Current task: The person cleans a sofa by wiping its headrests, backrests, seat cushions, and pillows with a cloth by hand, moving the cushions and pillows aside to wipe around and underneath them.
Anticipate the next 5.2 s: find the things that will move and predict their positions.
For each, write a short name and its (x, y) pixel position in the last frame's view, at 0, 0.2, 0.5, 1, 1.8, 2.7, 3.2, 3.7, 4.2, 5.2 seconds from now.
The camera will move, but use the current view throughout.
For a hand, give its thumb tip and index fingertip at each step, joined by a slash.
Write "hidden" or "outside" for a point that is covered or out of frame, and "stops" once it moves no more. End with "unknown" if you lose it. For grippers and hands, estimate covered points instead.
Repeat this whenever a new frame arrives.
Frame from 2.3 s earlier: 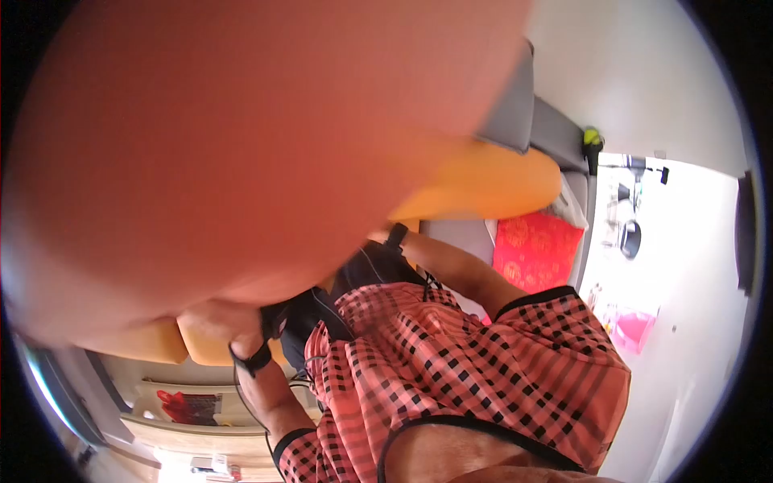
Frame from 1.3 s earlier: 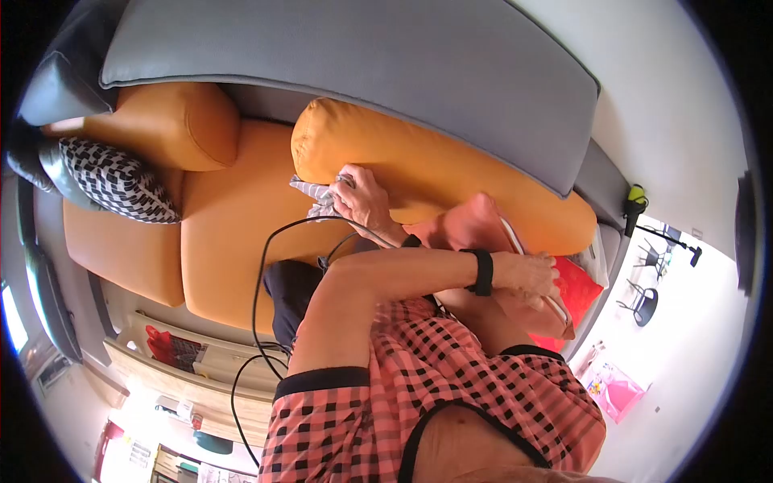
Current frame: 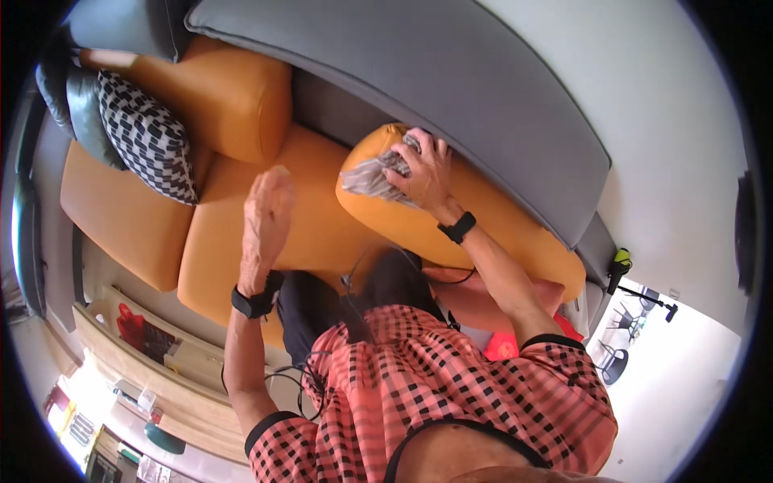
striped gray cleaning cloth: (379, 176) (389, 178) (399, 181) (436, 182) (466, 180) (439, 192) (452, 179) (481, 188) (582, 145) (596, 171)
left hand: (286, 184)/(283, 176) (237, 106)/(231, 94) (229, 14)/outside outside outside outside outside outside outside outside
right hand: (390, 169)/(397, 148) (398, 174)/(408, 153) (415, 175)/(421, 157) (456, 171)/(458, 158) (478, 176)/(479, 161) (451, 188)/(452, 173) (459, 175)/(459, 160) (482, 184)/(485, 184) (589, 146)/(591, 143) (603, 182)/(607, 185)

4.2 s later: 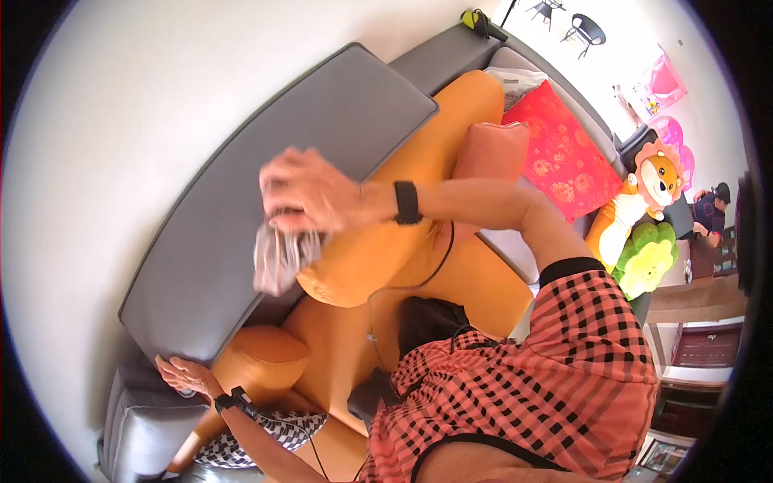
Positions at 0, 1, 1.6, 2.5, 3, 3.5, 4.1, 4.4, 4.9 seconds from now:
striped gray cleaning cloth: (283, 251) (358, 76) (160, 292) (331, 60) (310, 135) (163, 343) (166, 309) (178, 258) (134, 313)
left hand: (171, 359)/(156, 355) (158, 353)/(141, 350) (160, 345)/(141, 341) (159, 349)/(142, 343) (161, 347)/(143, 343) (159, 349)/(144, 343) (195, 300)/(170, 284) (191, 258)/(173, 233) (121, 305)/(111, 296)
right hand: (285, 230)/(283, 212) (374, 70)/(381, 57) (173, 279)/(154, 261) (359, 56)/(342, 48) (353, 152)/(330, 136) (193, 352)/(170, 341) (232, 206)/(224, 203) (235, 201)/(222, 202) (239, 196)/(225, 199)

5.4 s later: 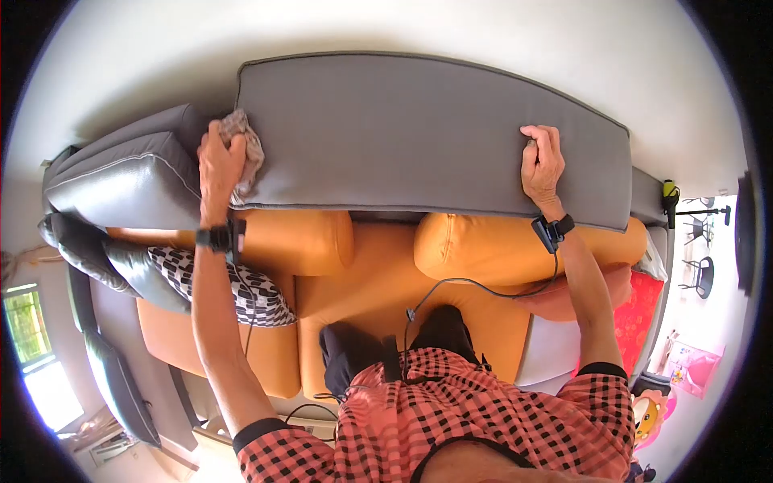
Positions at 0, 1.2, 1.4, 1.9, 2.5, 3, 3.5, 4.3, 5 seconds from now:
striped gray cleaning cloth: (242, 151) (300, 117) (341, 153) (329, 108) (262, 153) (397, 181) (287, 130) (520, 125) (364, 211)
left hand: (236, 135)/(223, 125) (306, 118)/(293, 85) (348, 190)/(342, 151) (320, 80)/(308, 46) (237, 147)/(222, 110) (392, 211)/(396, 174) (261, 122)/(257, 82) (534, 142)/(554, 113) (357, 242)/(375, 225)
right hand: (537, 142)/(528, 131) (535, 142)/(530, 131) (536, 144)/(530, 132) (539, 143)/(533, 133) (539, 142)/(534, 132) (539, 143)/(534, 132) (541, 146)/(539, 136) (554, 146)/(556, 139) (543, 138)/(541, 136)

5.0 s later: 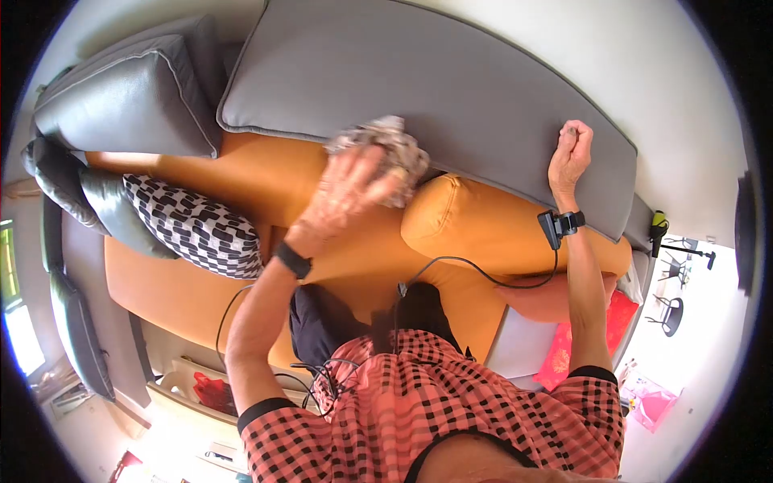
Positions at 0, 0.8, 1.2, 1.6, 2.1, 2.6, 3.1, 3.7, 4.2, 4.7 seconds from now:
striped gray cleaning cloth: (384, 155) (312, 159) (368, 215) (325, 184) (401, 221) (402, 202) (493, 229) (431, 231) (455, 196) (491, 214)
left hand: (368, 188)/(395, 171) (314, 177)/(308, 147) (352, 216)/(344, 192) (327, 201)/(312, 178) (388, 207)/(384, 189) (402, 194)/(402, 191) (484, 242)/(493, 214) (418, 246)/(428, 227) (451, 191)/(458, 183) (486, 201)/(494, 197)
right hand: (571, 126)/(568, 124) (566, 125)/(564, 124) (562, 126)/(561, 123) (573, 130)/(571, 129) (571, 131)/(570, 129) (566, 127)/(563, 126) (570, 128)/(568, 127) (572, 130)/(571, 129) (577, 132)/(577, 131) (563, 185)/(570, 180)

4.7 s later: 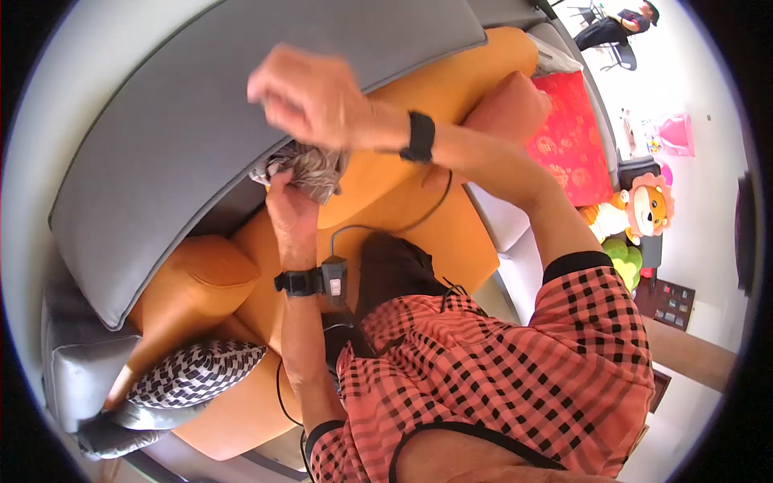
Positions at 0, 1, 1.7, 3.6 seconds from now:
striped gray cleaning cloth: (304, 169) (483, 75) (155, 231) (123, 300)
left hand: (285, 168)/(293, 152) (281, 243)/(293, 235) (247, 307)/(256, 294) (182, 383)/(169, 394)
right hand: (266, 105)/(262, 95) (498, 63)/(495, 59) (174, 252)/(145, 225) (78, 309)/(56, 298)

